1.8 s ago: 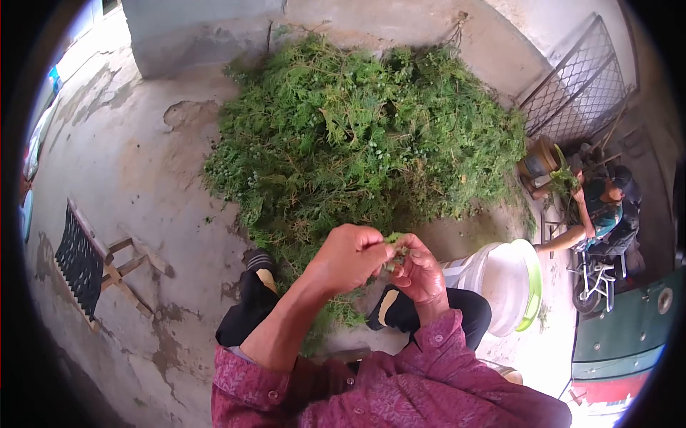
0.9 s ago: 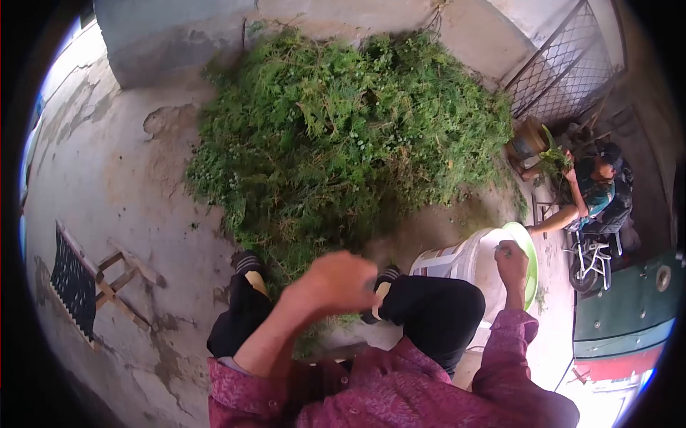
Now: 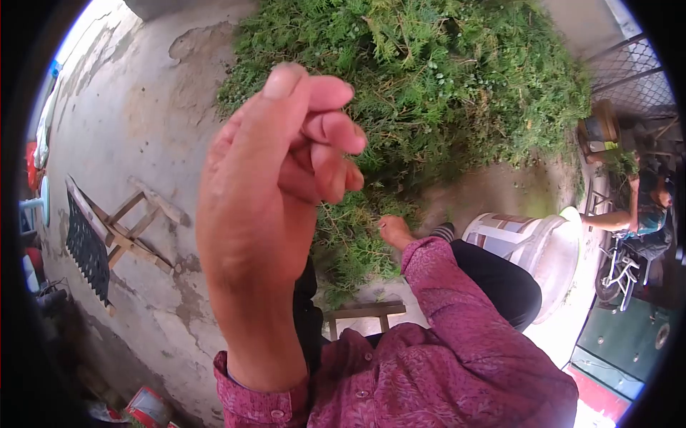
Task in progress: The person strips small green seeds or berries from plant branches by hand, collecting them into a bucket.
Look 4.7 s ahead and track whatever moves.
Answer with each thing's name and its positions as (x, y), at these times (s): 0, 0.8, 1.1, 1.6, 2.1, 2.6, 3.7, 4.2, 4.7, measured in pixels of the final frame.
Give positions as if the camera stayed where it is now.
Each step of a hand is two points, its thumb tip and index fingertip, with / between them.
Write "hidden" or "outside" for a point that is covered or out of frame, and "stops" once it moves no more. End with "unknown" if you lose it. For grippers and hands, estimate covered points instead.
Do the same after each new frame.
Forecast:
small green berry: hidden hidden (390, 229) (400, 187) (413, 173) hidden hidden hidden hidden
left hand: (330, 120)/(332, 92) (352, 149)/(338, 86) (303, 86)/(371, 105) (398, 206)/(396, 165) (388, 201)/(379, 201) (369, 172)/(366, 157) (394, 155)/(401, 150) (409, 162)/(399, 154) (415, 168)/(411, 161)
right hand: (381, 229)/(379, 224) (393, 236)/(393, 232) (395, 227)/(394, 224) (406, 180)/(397, 171) (424, 168)/(415, 157) (381, 214)/(382, 214) (412, 196)/(410, 198) (379, 226)/(387, 226) (367, 266)/(374, 262)

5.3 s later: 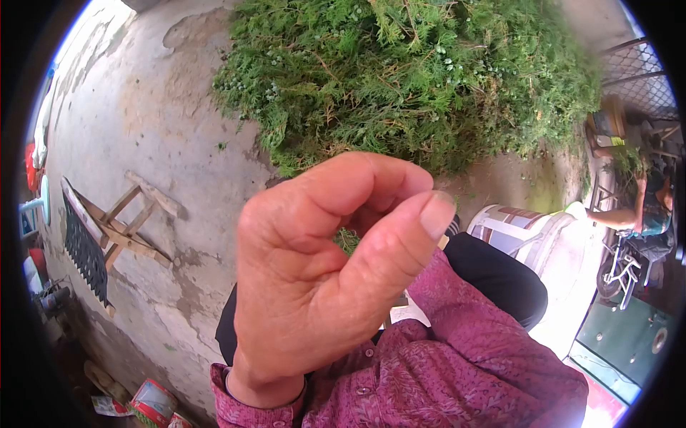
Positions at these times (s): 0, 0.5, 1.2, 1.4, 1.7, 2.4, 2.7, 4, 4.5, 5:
leafy cypress branch: hidden hidden hidden hidden hidden hidden hidden hidden (475, 174) (541, 150)
left hand: (455, 205)/(426, 184) (442, 198)/(415, 174) (414, 175)/(398, 162) (390, 180)/(393, 171) (365, 168)/(380, 161) (343, 169)/(372, 173) (339, 151)/(364, 161) (322, 186)/(360, 186) (496, 233)/(464, 203) (558, 164)/(536, 142)
right hand: (373, 226)/(379, 224) (363, 236)/(365, 235) (353, 226)/(356, 223) (355, 228)/(357, 223) (353, 232)/(354, 223) (378, 208)/(378, 206) (381, 189)/(376, 188) (376, 211)/(388, 203) (484, 218)/(483, 200) (515, 221)/(532, 219)

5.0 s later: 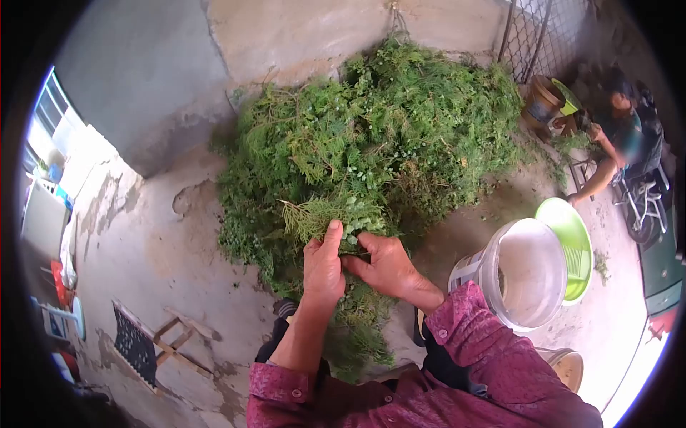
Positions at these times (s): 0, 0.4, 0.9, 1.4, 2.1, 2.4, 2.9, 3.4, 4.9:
leafy cypress branch: (334, 219) (339, 227) (347, 233) (344, 230) (328, 232) (334, 235) (347, 239) (346, 245) (351, 258)
left hand: (335, 221)/(336, 216) (327, 214)/(338, 210) (335, 216)/(347, 215) (337, 215)/(338, 222) (314, 225)/(310, 222) (321, 225)/(316, 215) (353, 245)/(349, 240) (340, 239)/(331, 224) (358, 254)/(357, 244)
right hand: (347, 260)/(367, 254) (393, 216)/(391, 219) (377, 241)/(377, 231) (377, 240)/(375, 231) (399, 216)/(393, 219) (377, 235)/(371, 231) (375, 238)/(376, 235) (391, 223)/(385, 217) (373, 237)/(368, 234)

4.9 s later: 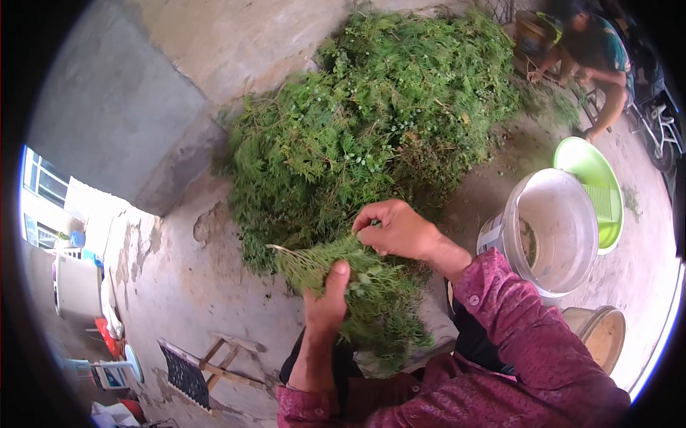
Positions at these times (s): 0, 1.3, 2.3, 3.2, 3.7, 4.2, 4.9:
leafy cypress branch: (339, 267) (337, 266) (324, 262) (328, 262) (315, 265) stops
handful of green berries: hidden hidden hidden hidden (364, 234) (360, 248) (355, 266)
left hand: (344, 262)/(343, 251) (347, 259)/(345, 248) (332, 252)/(320, 240) (332, 252)/(327, 244) (316, 245)/(305, 245) (332, 254)/(335, 252) (329, 254)/(346, 253)
right hand: (363, 237)/(357, 234) (357, 252)/(354, 248) (357, 257)/(355, 254) (352, 251)/(351, 246) (343, 252)/(346, 248) (344, 278)/(341, 255) (348, 280)/(347, 265)

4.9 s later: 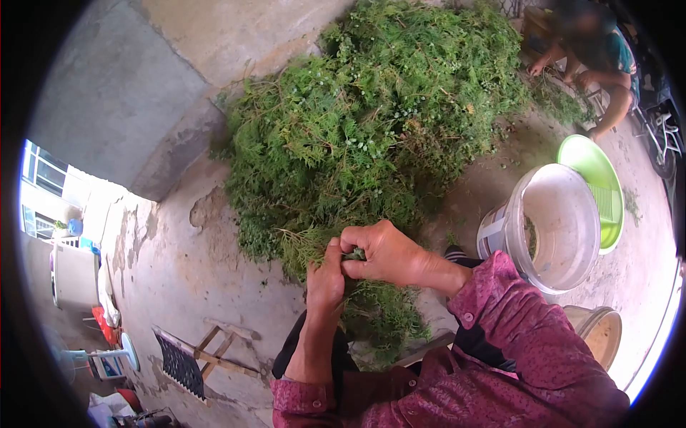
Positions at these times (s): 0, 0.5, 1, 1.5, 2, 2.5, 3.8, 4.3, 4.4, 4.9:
leafy cypress branch: (315, 249) (308, 247) (305, 245) (299, 248) (311, 244) (316, 230) (314, 232) (299, 274) (296, 273) (275, 278)
handful of green berries: (357, 255) (378, 273) (373, 257) (362, 268) (361, 267) (362, 268) (369, 259) (381, 229) (387, 224) (461, 175)
left hand: (329, 241)/(347, 241) (308, 237)/(321, 247) (316, 242)/(320, 242) (324, 250)/(323, 240) (342, 252)/(337, 244) (338, 254)/(337, 250) (336, 258)/(338, 251) (250, 260)/(261, 248) (244, 261)/(255, 248) (216, 275)/(222, 271)
right hand: (349, 269)/(348, 253) (355, 270)/(356, 269) (355, 257)/(350, 253) (344, 234)/(342, 268) (348, 222)/(343, 266) (353, 217)/(343, 261) (352, 252)/(350, 248) (371, 215)/(367, 216) (377, 208)/(372, 210) (461, 153)/(457, 150)

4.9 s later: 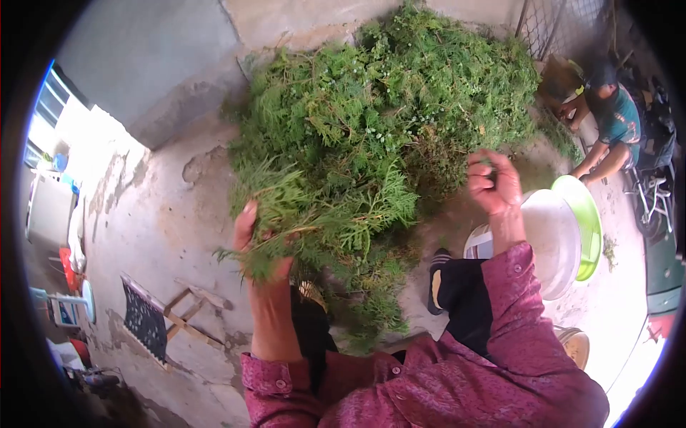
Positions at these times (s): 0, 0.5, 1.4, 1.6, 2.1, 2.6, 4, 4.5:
leafy cypress branch: (313, 223) (424, 309) hidden hidden hidden hidden hidden hidden
left hand: (247, 208)/(255, 205) (405, 331)/(398, 318) (242, 194)/(262, 194) (242, 195)/(260, 193) (428, 304)/(424, 300) (384, 282)/(382, 270) (398, 289)/(398, 285) (387, 284)/(384, 268)
right hand: (492, 153)/(487, 150) (534, 235)/(533, 232) (363, 289)/(364, 271) (360, 308)/(361, 288) (370, 303)/(373, 287) (358, 267)/(356, 263) (371, 258)/(371, 255) (369, 260)/(366, 256)

